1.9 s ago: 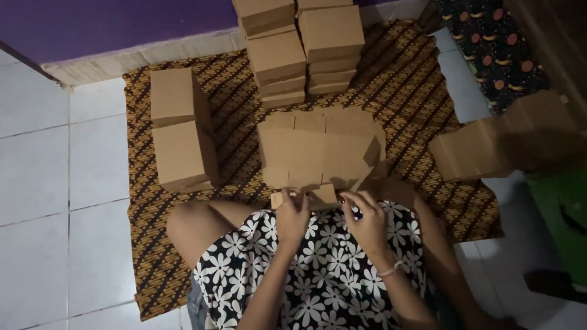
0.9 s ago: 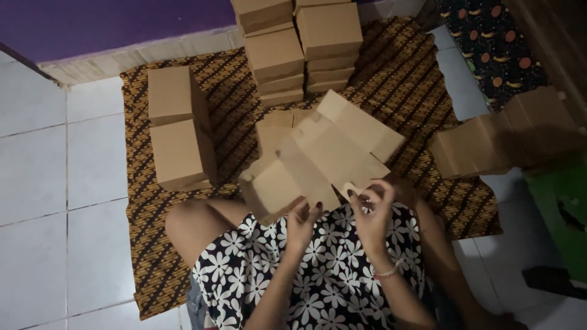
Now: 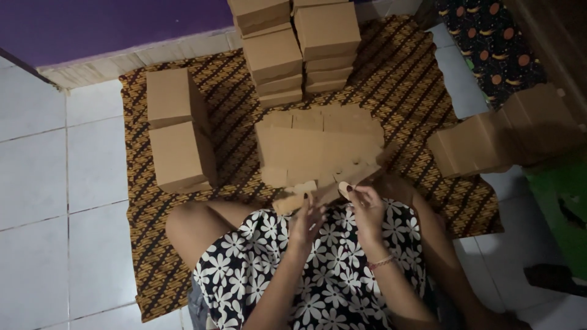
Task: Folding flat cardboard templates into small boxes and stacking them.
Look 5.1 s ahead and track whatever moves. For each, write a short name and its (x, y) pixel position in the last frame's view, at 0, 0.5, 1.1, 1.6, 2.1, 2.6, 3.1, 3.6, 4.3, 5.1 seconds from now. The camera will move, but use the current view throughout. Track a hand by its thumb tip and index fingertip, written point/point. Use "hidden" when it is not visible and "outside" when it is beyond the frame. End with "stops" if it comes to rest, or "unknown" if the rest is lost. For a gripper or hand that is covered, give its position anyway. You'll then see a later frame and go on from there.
brown cardboard box template: (330, 188) (333, 186) (330, 179) (320, 166) (325, 167) (328, 166) (329, 169) (329, 166) (346, 171) (333, 186)
left hand: (309, 198)/(315, 203) (333, 215)/(330, 218) (340, 215)/(334, 214) (329, 201)/(326, 201) (334, 202)/(328, 192) (335, 200)/(329, 188) (332, 201)/(327, 187) (333, 199)/(322, 183) (347, 194)/(334, 204) (342, 185)/(343, 186)
right hand: (347, 188)/(352, 190) (348, 193)/(351, 188) (355, 195)/(358, 194) (349, 198)/(351, 193) (347, 196)/(349, 195) (344, 196)/(348, 194) (340, 189)/(350, 196) (344, 186)/(351, 192) (373, 180)/(372, 176) (360, 183)/(359, 183)

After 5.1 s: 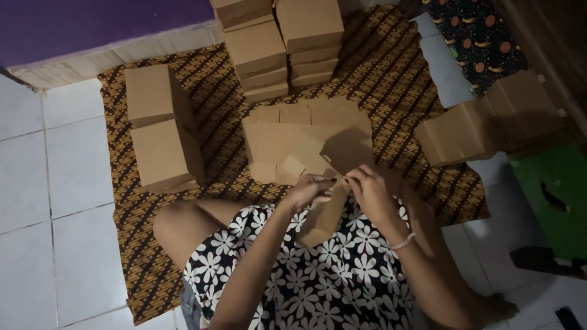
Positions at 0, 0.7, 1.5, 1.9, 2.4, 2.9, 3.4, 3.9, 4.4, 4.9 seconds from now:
brown cardboard box template: (323, 183) (329, 181) (324, 179) (322, 179) (318, 178) (316, 177) (314, 173) (313, 173) (319, 185) (303, 197)
left hand: (333, 182)/(334, 183) (336, 184)/(341, 183) (330, 182)/(337, 180) (328, 182)/(333, 179) (325, 177)/(330, 176) (322, 177)/(324, 172) (319, 180)/(323, 172) (312, 168)/(309, 171) (295, 167)/(299, 173) (246, 175)/(259, 173)
right hand: (349, 179)/(348, 179) (349, 179)/(351, 180) (343, 181)/(351, 178) (335, 177)/(347, 178) (339, 173)/(344, 178) (334, 174)/(338, 173) (335, 172)/(334, 169) (332, 183)/(320, 164) (384, 177)/(380, 139) (368, 171)/(352, 155)

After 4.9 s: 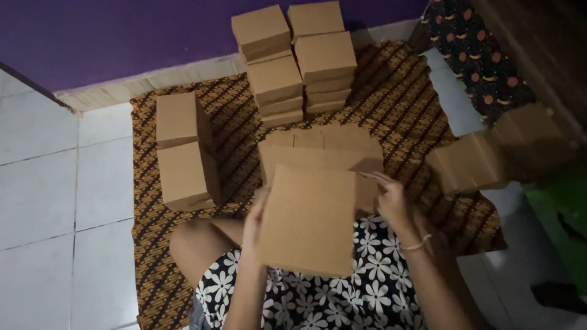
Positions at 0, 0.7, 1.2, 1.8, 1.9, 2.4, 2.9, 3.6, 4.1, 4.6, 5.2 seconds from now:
brown cardboard box template: (314, 215) (311, 177) (295, 192) (295, 204) (295, 205) (292, 210) (295, 205) (301, 203) (300, 195) (299, 190) (320, 183)
left hand: (259, 191)/(272, 189) (301, 193)/(318, 197) (311, 200)/(304, 197) (340, 220)/(320, 205) (328, 214)/(325, 207) (326, 216)/(324, 203) (326, 217)/(324, 208) (316, 221)/(325, 220) (308, 185)/(297, 185) (309, 171)/(301, 192) (332, 218)/(321, 199)
right hand: (379, 192)/(363, 176) (351, 178)/(360, 188) (351, 189)/(355, 193) (337, 200)/(338, 201) (337, 199)/(339, 201) (335, 204)/(338, 197) (333, 208)/(336, 199) (331, 215)/(314, 194) (327, 223)/(306, 200) (357, 202)/(356, 200) (362, 180)/(362, 169)

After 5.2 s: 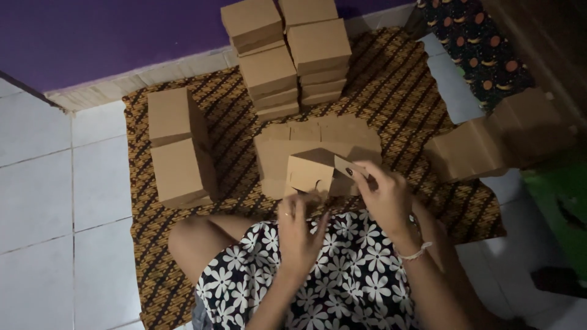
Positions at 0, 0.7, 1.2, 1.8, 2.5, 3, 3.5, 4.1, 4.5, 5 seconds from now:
brown cardboard box template: (314, 180) (343, 214) (367, 207) (392, 200) (343, 196) (330, 200) (327, 204) (336, 197) (336, 191) (337, 188)
left hand: (327, 215)/(315, 196) (323, 184)/(328, 180) (337, 185)/(337, 180) (349, 199)/(346, 197) (329, 217)/(326, 219) (335, 238)/(326, 234) (337, 241)/(333, 250) (361, 217)/(359, 213) (363, 215)/(356, 207) (361, 212)/(360, 203)
right hand: (356, 175)/(355, 164) (383, 178)/(352, 177) (350, 197)/(354, 179) (357, 197)/(353, 193) (359, 222)/(351, 217) (354, 235)/(358, 224) (357, 230)/(356, 224) (375, 204)/(372, 204) (376, 201)/(375, 200) (374, 198)/(374, 195)

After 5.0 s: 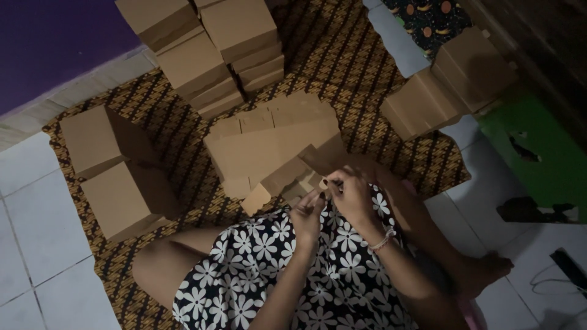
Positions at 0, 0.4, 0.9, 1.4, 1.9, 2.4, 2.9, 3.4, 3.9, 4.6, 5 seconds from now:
brown cardboard box template: (292, 182) (289, 181) (296, 181) (295, 180) (290, 182) (297, 177) (297, 191) (289, 192) (284, 192) (287, 204) (283, 202)
left hand: (322, 199)/(319, 190) (318, 195)/(313, 186) (315, 194)/(311, 184) (314, 201)/(310, 183) (300, 196)/(298, 180) (281, 185)/(282, 179) (259, 195)/(266, 192) (244, 203)/(250, 198) (216, 211)/(236, 198) (286, 199)/(283, 208) (290, 210)/(284, 215)
right hand: (329, 184)/(328, 181) (322, 185)/(323, 185) (314, 186)/(319, 187) (318, 183)/(313, 189) (309, 209)/(300, 185) (330, 197)/(334, 169) (329, 187)/(346, 150) (330, 194)/(330, 169) (332, 185)/(328, 178) (327, 185)/(327, 190) (332, 188)/(324, 179)

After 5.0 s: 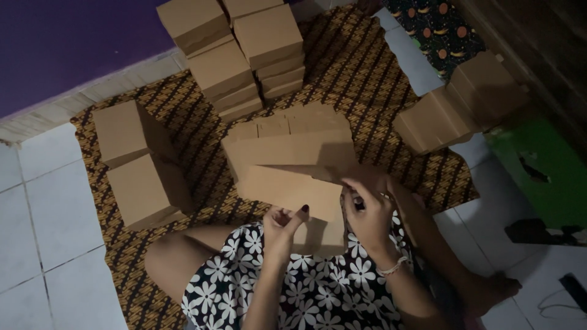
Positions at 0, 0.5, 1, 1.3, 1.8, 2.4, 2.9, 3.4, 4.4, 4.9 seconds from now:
brown cardboard box template: (301, 200) (293, 191) (303, 204) (300, 197) (297, 194) (302, 195) (302, 195) (299, 179) (294, 167) (295, 167)
left hand: (307, 209)/(300, 214) (293, 209)/(289, 198) (298, 207)/(288, 195) (291, 215)/(277, 192) (310, 206)/(302, 206) (312, 208)/(310, 201) (312, 207)/(309, 199) (305, 196)/(304, 191) (294, 171)/(292, 165) (297, 171)/(291, 157)
right hand: (350, 190)/(343, 180) (345, 189)/(333, 182) (333, 192)/(330, 191) (336, 193)/(329, 187) (332, 200)/(329, 192) (327, 199)/(327, 189) (326, 199)/(326, 189) (315, 198)/(318, 199) (306, 170)/(301, 168) (302, 162)/(299, 161)

